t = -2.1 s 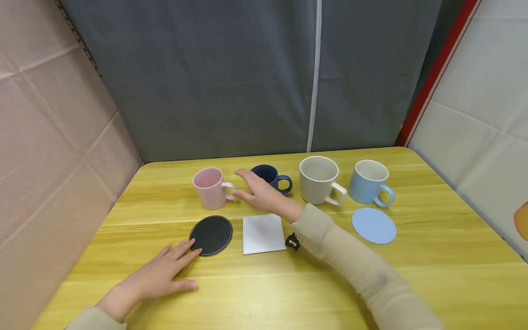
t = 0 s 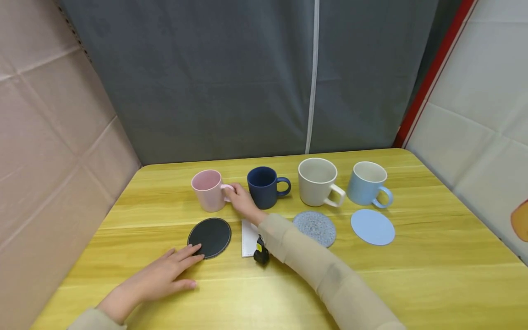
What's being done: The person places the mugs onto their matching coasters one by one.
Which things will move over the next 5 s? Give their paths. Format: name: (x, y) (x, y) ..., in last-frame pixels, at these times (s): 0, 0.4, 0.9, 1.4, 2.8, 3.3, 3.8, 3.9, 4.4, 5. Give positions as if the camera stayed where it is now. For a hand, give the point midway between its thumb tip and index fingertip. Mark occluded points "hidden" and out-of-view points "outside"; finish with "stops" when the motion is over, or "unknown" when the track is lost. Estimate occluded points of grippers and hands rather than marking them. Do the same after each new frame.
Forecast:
right hand: (223, 188) (223, 190) (224, 192) (225, 193) (227, 192) (229, 195) (229, 197) (230, 197) (230, 200) (230, 203)

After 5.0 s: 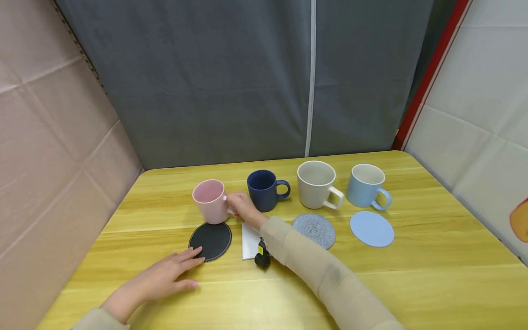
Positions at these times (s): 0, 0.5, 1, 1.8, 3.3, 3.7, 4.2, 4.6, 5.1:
pink mug: (210, 202) (210, 205) (208, 208) (206, 212) (203, 220) stops
right hand: (230, 205) (230, 208) (229, 211) (227, 214) (227, 221) (225, 224) stops

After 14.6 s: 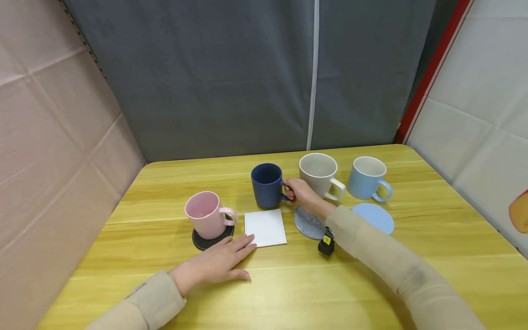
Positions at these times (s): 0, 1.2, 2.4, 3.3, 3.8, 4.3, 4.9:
navy blue mug: (267, 186) (265, 198) (264, 206) (262, 209) stops
right hand: (286, 186) (286, 197) (287, 205) (285, 211) (283, 212) (283, 215) (279, 219)

